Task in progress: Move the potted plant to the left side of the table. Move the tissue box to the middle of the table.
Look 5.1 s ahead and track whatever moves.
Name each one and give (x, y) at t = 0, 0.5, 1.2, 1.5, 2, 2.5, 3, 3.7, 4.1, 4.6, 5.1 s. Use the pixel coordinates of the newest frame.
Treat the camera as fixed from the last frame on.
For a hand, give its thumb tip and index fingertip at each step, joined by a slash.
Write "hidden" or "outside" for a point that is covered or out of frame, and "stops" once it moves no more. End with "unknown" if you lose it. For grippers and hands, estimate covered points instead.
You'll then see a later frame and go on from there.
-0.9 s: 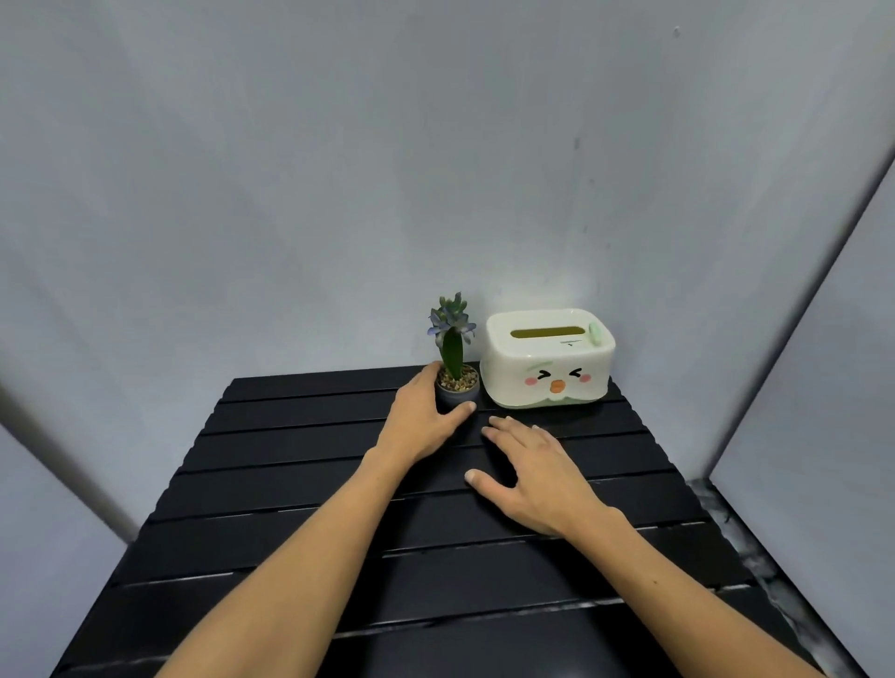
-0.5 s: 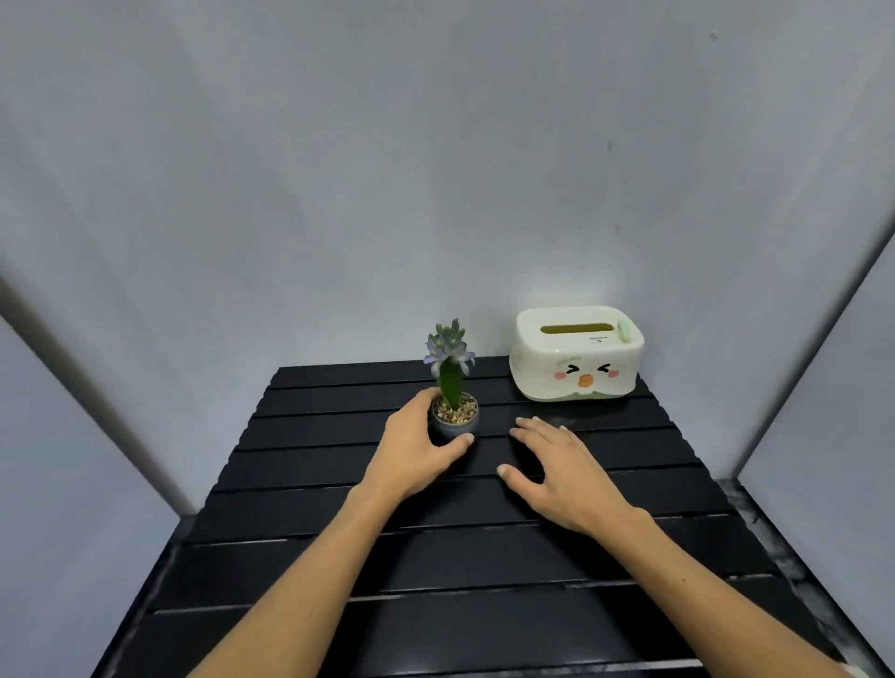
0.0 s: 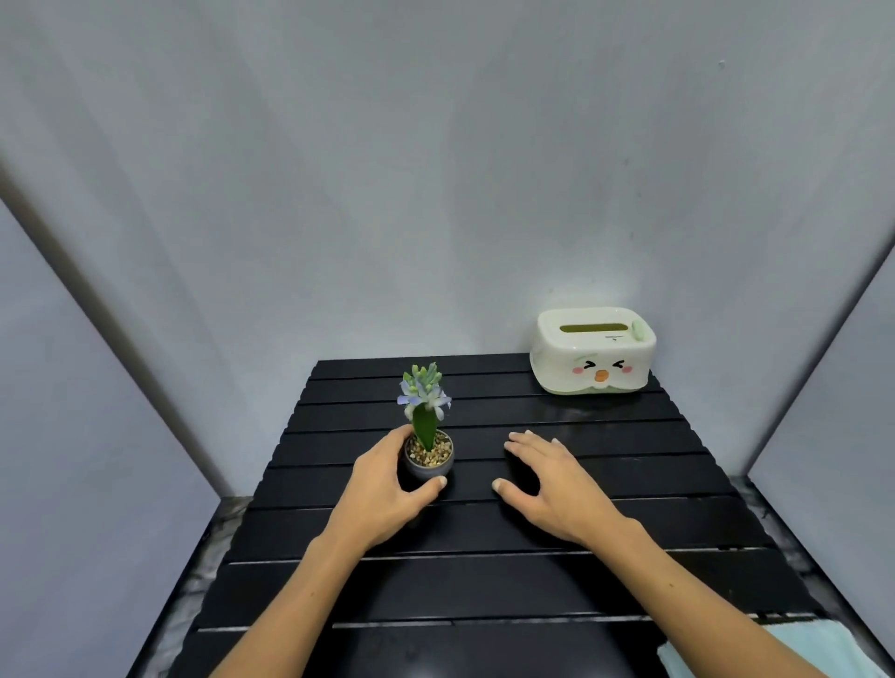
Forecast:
small potted plant with blue flowers: (427, 429) (410, 439) stops
white tissue box with cartoon face: (593, 351) (593, 351) (593, 351) (593, 351) (593, 351) (593, 351) (595, 351) (575, 395) (560, 453) (550, 491) (546, 499)
left hand: (444, 477)/(422, 422) (431, 488)/(407, 432) (425, 495)/(385, 429) (420, 521)/(375, 451) (478, 571)/(422, 489) (572, 450)/(517, 399) (588, 387)/(547, 353) (553, 429)/(529, 387) (533, 499)/(517, 442) (511, 543)/(497, 478) (503, 549)/(487, 499)
right hand: (495, 479)/(505, 436) (488, 491)/(497, 446) (490, 491)/(498, 447) (513, 496)/(522, 448) (590, 497)/(597, 448) (621, 434)/(646, 392) (613, 382)/(641, 354) (596, 438)/(619, 407) (594, 511)/(622, 465) (595, 559)/(620, 507) (612, 569)/(634, 498)

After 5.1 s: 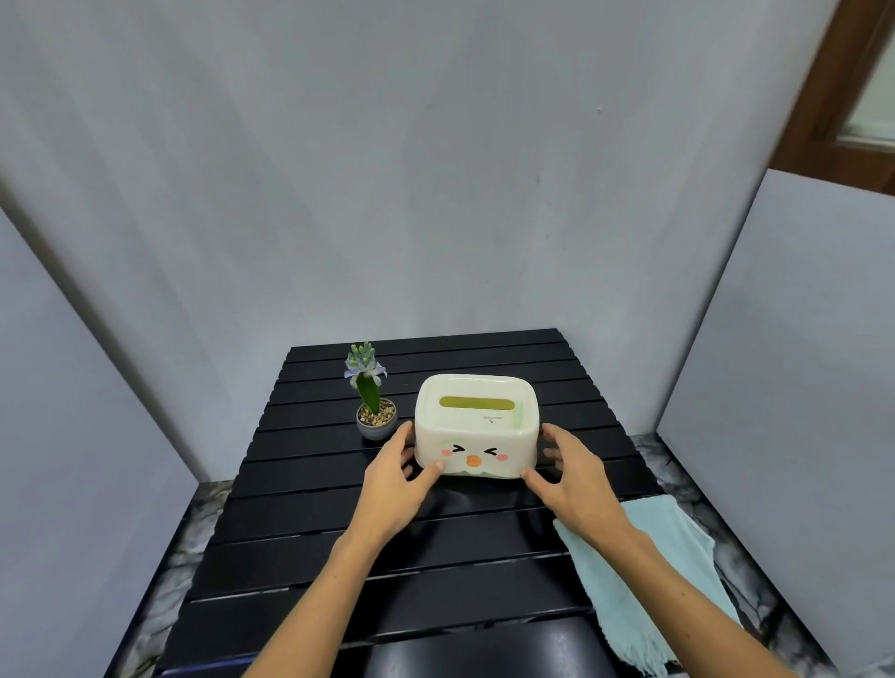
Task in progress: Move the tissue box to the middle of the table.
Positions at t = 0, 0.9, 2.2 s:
white tissue box with cartoon face: (475, 425) (475, 418) (459, 384)
left hand: (446, 463)/(433, 428) (453, 445)/(417, 393) (441, 409)/(407, 366)
right hand: (522, 472)/(540, 425) (500, 456)/(530, 395) (486, 413)/(508, 360)

